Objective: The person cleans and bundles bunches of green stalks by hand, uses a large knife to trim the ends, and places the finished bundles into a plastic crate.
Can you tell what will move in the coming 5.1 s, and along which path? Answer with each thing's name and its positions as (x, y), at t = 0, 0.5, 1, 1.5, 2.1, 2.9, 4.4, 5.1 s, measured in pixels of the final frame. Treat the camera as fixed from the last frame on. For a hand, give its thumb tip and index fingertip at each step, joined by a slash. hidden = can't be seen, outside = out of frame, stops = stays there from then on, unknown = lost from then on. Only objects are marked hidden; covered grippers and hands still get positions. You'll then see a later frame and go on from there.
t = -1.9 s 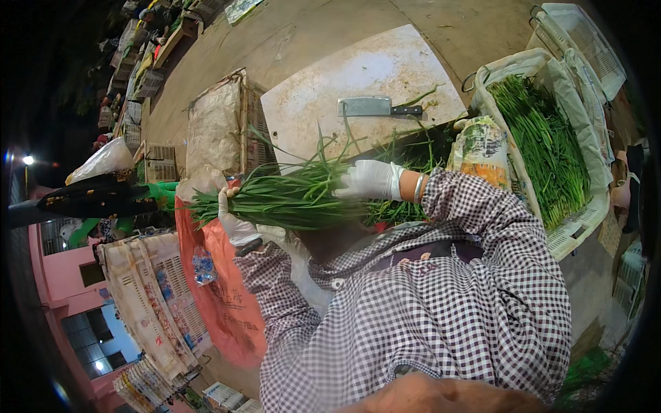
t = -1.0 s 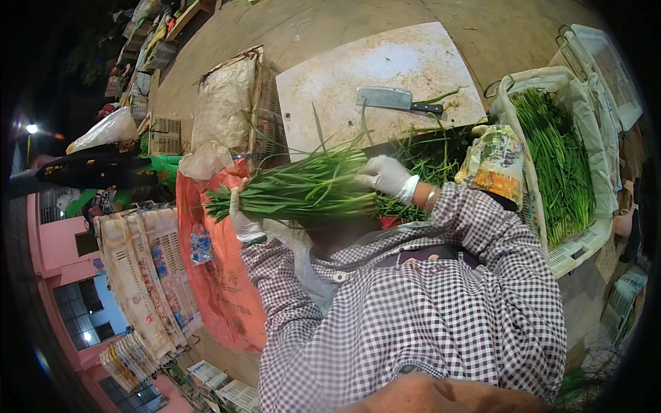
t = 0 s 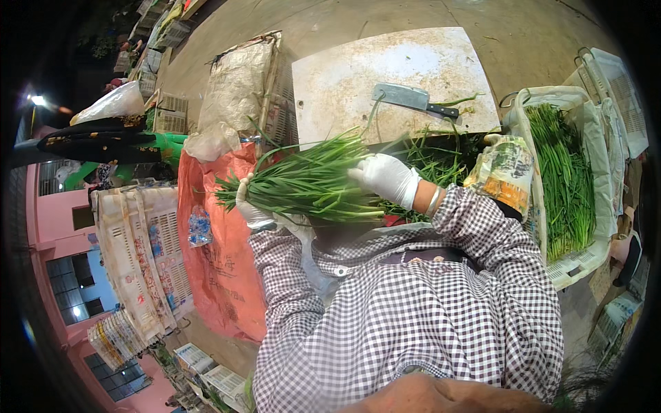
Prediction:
left hand: (244, 183)/(246, 180) (244, 180)/(248, 175) (246, 181)/(249, 177) (250, 186)/(253, 180) (252, 202)/(253, 194) (260, 197)/(263, 188) stops
right hand: (366, 180)/(356, 173) (423, 165)/(423, 167) (348, 196)/(343, 192) (435, 176)/(435, 173) (379, 232)/(368, 220) (373, 211)/(372, 207) (374, 175)/(373, 173) (377, 170)/(380, 167)

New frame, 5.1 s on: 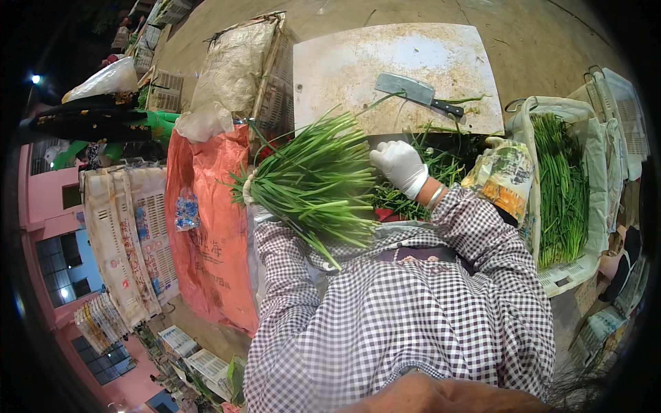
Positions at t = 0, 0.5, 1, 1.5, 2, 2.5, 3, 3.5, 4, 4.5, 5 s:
bunch of green stalks: (307, 181) (307, 181) (308, 178) (307, 164) (302, 165) (305, 163) (305, 163) (305, 166) (312, 167) (306, 172) (302, 183)
left hand: (250, 181)/(255, 170) (252, 179)/(256, 172) (253, 179)/(262, 169) (252, 177)/(257, 170) (248, 179)/(255, 169) (250, 177)/(256, 170) (250, 178)/(257, 167) (248, 180)/(255, 172) (256, 176)/(268, 162) (252, 178)/(261, 166) (244, 188)/(252, 179)
right hand: (378, 161)/(381, 159) (376, 181)/(374, 168) (392, 192)/(395, 191) (392, 173)/(387, 166) (360, 196)/(361, 192) (409, 173)/(407, 172) (379, 184)/(381, 183) (375, 178)/(370, 170) (368, 201)/(359, 194) (361, 174)/(354, 145) (379, 176)/(377, 169)

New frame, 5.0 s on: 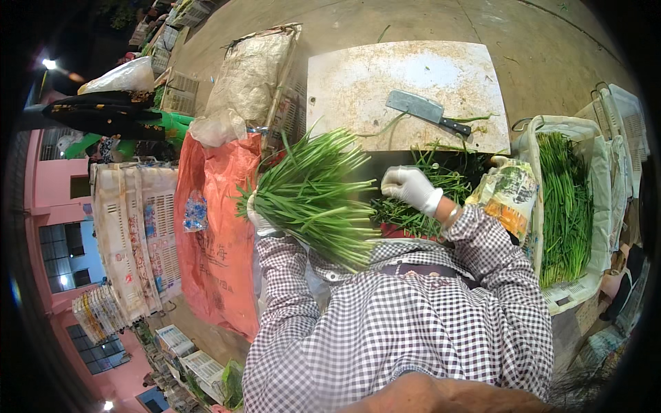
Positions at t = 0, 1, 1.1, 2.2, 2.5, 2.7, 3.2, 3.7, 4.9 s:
bunch of green stalks: (310, 194) (305, 198) (305, 198) (300, 203) (307, 208) (305, 205) (297, 211) stops
left hand: (253, 195)/(261, 187) (251, 194)/(256, 189) (251, 196)/(255, 190) (243, 200)/(247, 199) (247, 200)/(250, 202) (247, 197)/(250, 197) (235, 202)/(238, 202) stops
right hand: (385, 191)/(384, 184) (375, 179)/(376, 178) (387, 175)/(388, 173) (353, 192)/(348, 183) (399, 165)/(402, 149) (361, 174)/(352, 169) (351, 199)/(335, 195) (352, 204)/(341, 204) (340, 206)/(336, 191)

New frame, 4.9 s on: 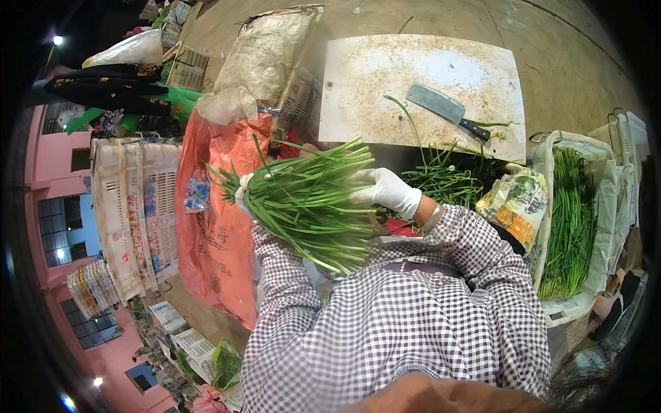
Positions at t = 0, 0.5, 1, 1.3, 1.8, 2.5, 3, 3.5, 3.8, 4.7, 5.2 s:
bunch of green stalks: (305, 203) (304, 209) (304, 210) (305, 210) (287, 210) (278, 248) (281, 272) (287, 171) (375, 130) (420, 129) (379, 125)
right hand: (352, 199)/(348, 182) (363, 220)/(359, 208) (361, 180)/(357, 171) (382, 160)/(375, 156) (350, 225)/(346, 220) (398, 184)/(406, 181) (378, 276)/(336, 210) (343, 246)/(310, 175) (380, 134)/(361, 127) (430, 119)/(419, 116) (423, 124)/(402, 133)

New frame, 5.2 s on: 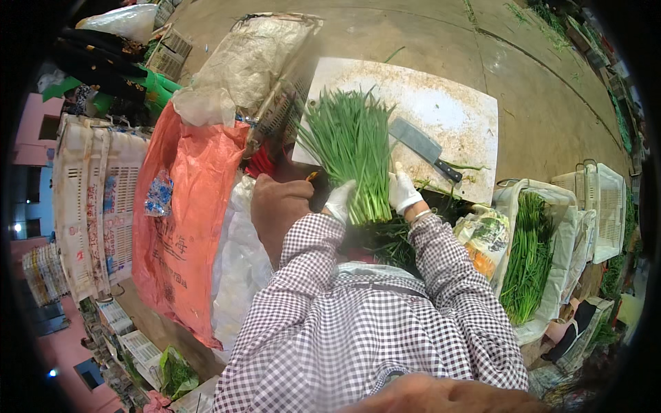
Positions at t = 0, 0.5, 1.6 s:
bunch of green stalks: (354, 153) (357, 154) (431, 139)
left hand: (356, 180)/(362, 181) (356, 200)/(360, 197) (411, 195)/(414, 179)
right hand: (399, 159)/(376, 164) (373, 183)/(367, 181) (407, 189)/(417, 175)

